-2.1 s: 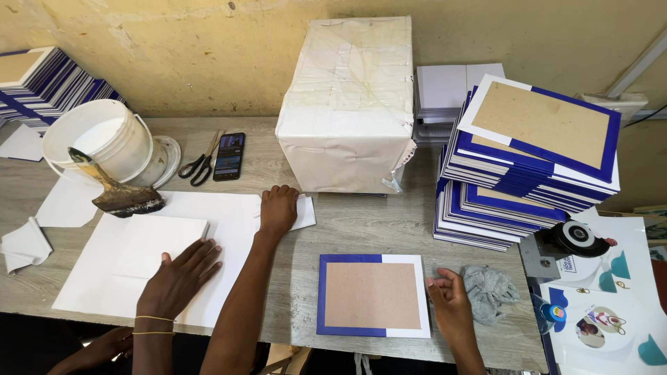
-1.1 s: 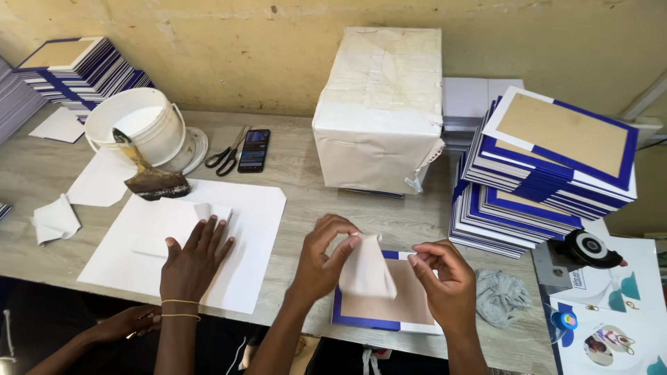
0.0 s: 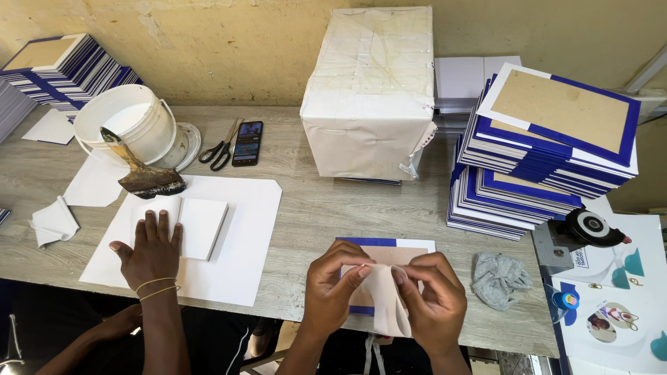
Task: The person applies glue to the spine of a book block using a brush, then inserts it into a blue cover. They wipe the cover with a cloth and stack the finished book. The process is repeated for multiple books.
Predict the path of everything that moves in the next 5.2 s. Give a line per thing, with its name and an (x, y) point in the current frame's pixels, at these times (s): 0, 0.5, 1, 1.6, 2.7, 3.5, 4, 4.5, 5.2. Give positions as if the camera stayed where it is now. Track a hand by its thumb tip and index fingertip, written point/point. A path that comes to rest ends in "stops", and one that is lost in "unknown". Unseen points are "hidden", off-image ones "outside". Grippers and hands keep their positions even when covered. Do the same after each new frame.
white paper sheet: (387, 300) (383, 317) (352, 327) (389, 288) (390, 280) (400, 304) (415, 319) (420, 318) (408, 318)
blue-edged cover board: (385, 262) (385, 262) (385, 262) (385, 262) (381, 266) (389, 292) (407, 309) (409, 308) (401, 309)
left hand: (370, 272)/(376, 272) (323, 284)/(333, 285) (291, 293)/(297, 299) (335, 255)/(333, 273) (345, 255)/(335, 244) (346, 269)/(346, 265) (352, 294)/(351, 274) (348, 285)/(342, 291) (339, 278)/(338, 289)
right hand: (397, 279)/(398, 273) (433, 334)/(439, 326) (450, 367)/(455, 370) (436, 265)/(444, 276) (430, 261)/(439, 259) (464, 276)/(470, 279) (485, 288)/(494, 292) (500, 296)/(509, 302) (478, 290)/(486, 297)

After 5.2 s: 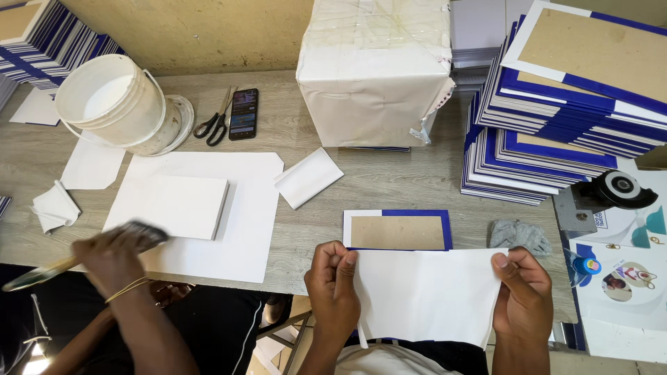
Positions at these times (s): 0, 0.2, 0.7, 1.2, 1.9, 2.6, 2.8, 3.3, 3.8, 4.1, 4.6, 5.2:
white paper sheet: (425, 296) (430, 297) (431, 300) (435, 301) (437, 302) (416, 230) (418, 230) (419, 230) (402, 246) (403, 248) (403, 237) (405, 234)
blue-edged cover board: (421, 294) (426, 295) (427, 299) (431, 300) (432, 300) (413, 233) (416, 232) (417, 232) (402, 247) (403, 248) (402, 237) (405, 234)
grey cloth rag: (519, 236) (519, 236) (519, 236) (519, 236) (519, 236) (519, 236) (519, 236) (519, 236) (535, 229) (461, 253) (429, 286) (449, 334)
left hand: (352, 259)/(350, 269) (353, 264)/(351, 273) (351, 272)/(347, 278) (354, 275)/(350, 282) (362, 269)/(372, 270) (357, 253)/(358, 251) (358, 262)/(367, 254) (373, 271)/(371, 263) (355, 271)/(341, 249) (383, 261)/(367, 233) (394, 264)/(376, 231) (396, 264)/(378, 232)
right hand: (499, 263)/(508, 270) (505, 264)/(513, 271) (516, 268)/(522, 268) (520, 268)/(528, 266) (520, 269)/(524, 275) (473, 268)/(460, 264) (484, 269)/(465, 268) (483, 273)/(467, 262) (495, 244)/(514, 227) (468, 256)/(455, 247) (426, 264)/(433, 279) (466, 344)/(472, 361)

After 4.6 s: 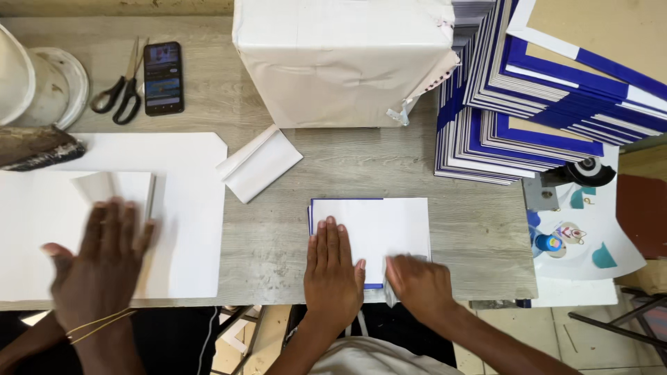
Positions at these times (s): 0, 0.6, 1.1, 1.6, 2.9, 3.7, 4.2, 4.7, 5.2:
white paper sheet: (373, 237) (375, 233) (372, 241) (379, 234) (381, 228) (371, 247) (364, 249) (376, 249) (369, 241)
blue-edged cover board: (373, 240) (375, 234) (372, 243) (377, 234) (379, 228) (370, 247) (363, 249) (374, 249) (368, 242)
grey cloth rag: (401, 283) (421, 326) (410, 296) (315, 272) (290, 215) (347, 204) (329, 198) (332, 233) (395, 263)
left hand: (365, 268)/(343, 233) (367, 267)/(345, 234) (377, 269)/(358, 235) (363, 278)/(369, 248) (403, 287)/(385, 264) (401, 294)/(380, 295) (397, 296)/(378, 296) (395, 294)/(378, 299) (326, 224)/(337, 202)
right hand: (397, 260)/(404, 275) (437, 334)/(442, 349) (397, 298)/(408, 311) (313, 280)/(328, 256) (305, 200)/(308, 213) (353, 188)/(364, 207) (332, 192)/(343, 205) (333, 228)/(346, 240) (395, 259)/(401, 266)

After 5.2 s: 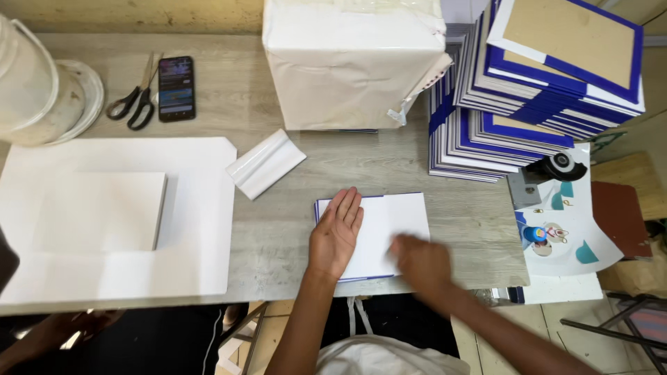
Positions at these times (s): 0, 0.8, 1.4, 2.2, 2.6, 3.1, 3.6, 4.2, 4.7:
white paper sheet: (375, 233) (378, 237) (375, 236) (382, 219) (382, 197) (367, 165) (354, 169) stops
blue-edged cover board: (374, 234) (378, 238) (374, 237) (381, 220) (381, 198) (366, 166) (353, 170) stops
grey cloth rag: (398, 255) (452, 221) (478, 220) stops
white paper sheet: (266, 165) (266, 165) (266, 165) (266, 165) (266, 165) (266, 165) (256, 156) (255, 146) (251, 167)
left hand: (336, 217)/(344, 199) (276, 214)/(296, 194) (337, 223)/(312, 201) (306, 218)/(308, 210) (319, 221)/(310, 205) (297, 196)/(294, 192) (274, 145)/(268, 139) (262, 138)/(258, 131) (236, 165)/(231, 166)
right hand: (398, 253)/(404, 259) (468, 201)/(470, 208) (422, 226)/(423, 210) (436, 254)/(425, 262) (436, 215)/(426, 222) (404, 190)/(410, 189) (413, 194)/(413, 193) (418, 215)/(410, 216) (386, 235)/(378, 232)

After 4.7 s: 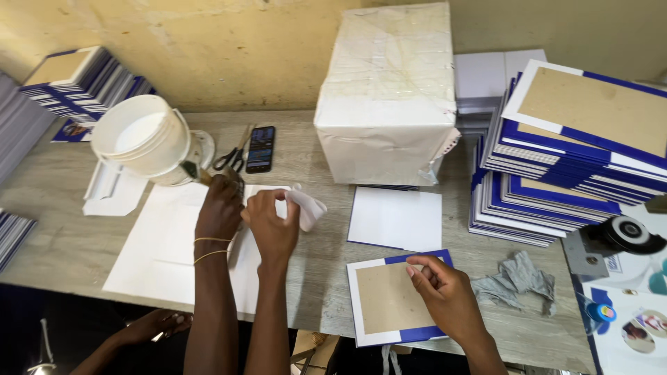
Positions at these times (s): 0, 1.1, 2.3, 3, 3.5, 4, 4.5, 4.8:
white paper sheet: (305, 207) (395, 317) (408, 307) (402, 299) stops
blue-edged cover board: (399, 298) (399, 298) (399, 298) (399, 298) (397, 281) (396, 287) (400, 287) (401, 289)
left hand: (293, 204)/(289, 205) (386, 286)/(383, 295) (365, 286)/(367, 283) (353, 281)/(354, 288) (355, 284)/(347, 275) (366, 290)/(345, 273) (368, 289)/(346, 267) (365, 294)/(347, 268)
right hand: (411, 276)/(406, 273) (413, 293)/(425, 281) (458, 355)/(456, 339) (452, 266)/(454, 277) (446, 272)/(451, 270) (446, 277)/(455, 266) (446, 278)/(463, 266) (448, 280)/(466, 265)

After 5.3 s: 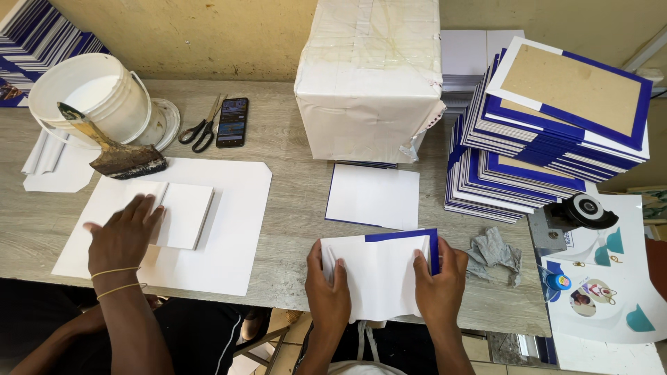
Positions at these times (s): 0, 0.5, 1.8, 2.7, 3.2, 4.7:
white paper sheet: (377, 277) (380, 279) (396, 301) (395, 313) (401, 315) (388, 320)
blue-edged cover board: (380, 273) (383, 276) (400, 299) (403, 306) (402, 314) (386, 321)
left hand: (338, 267)/(318, 246) (330, 265)/(323, 242) (327, 279)/(330, 270) (321, 298)/(320, 282) (322, 293)/(328, 283) (313, 298)/(317, 277)
right hand: (421, 260)/(439, 243) (440, 256)/(444, 247) (478, 271)/(471, 272) (488, 274)/(476, 289) (488, 276)/(476, 284) (479, 286)/(473, 291)

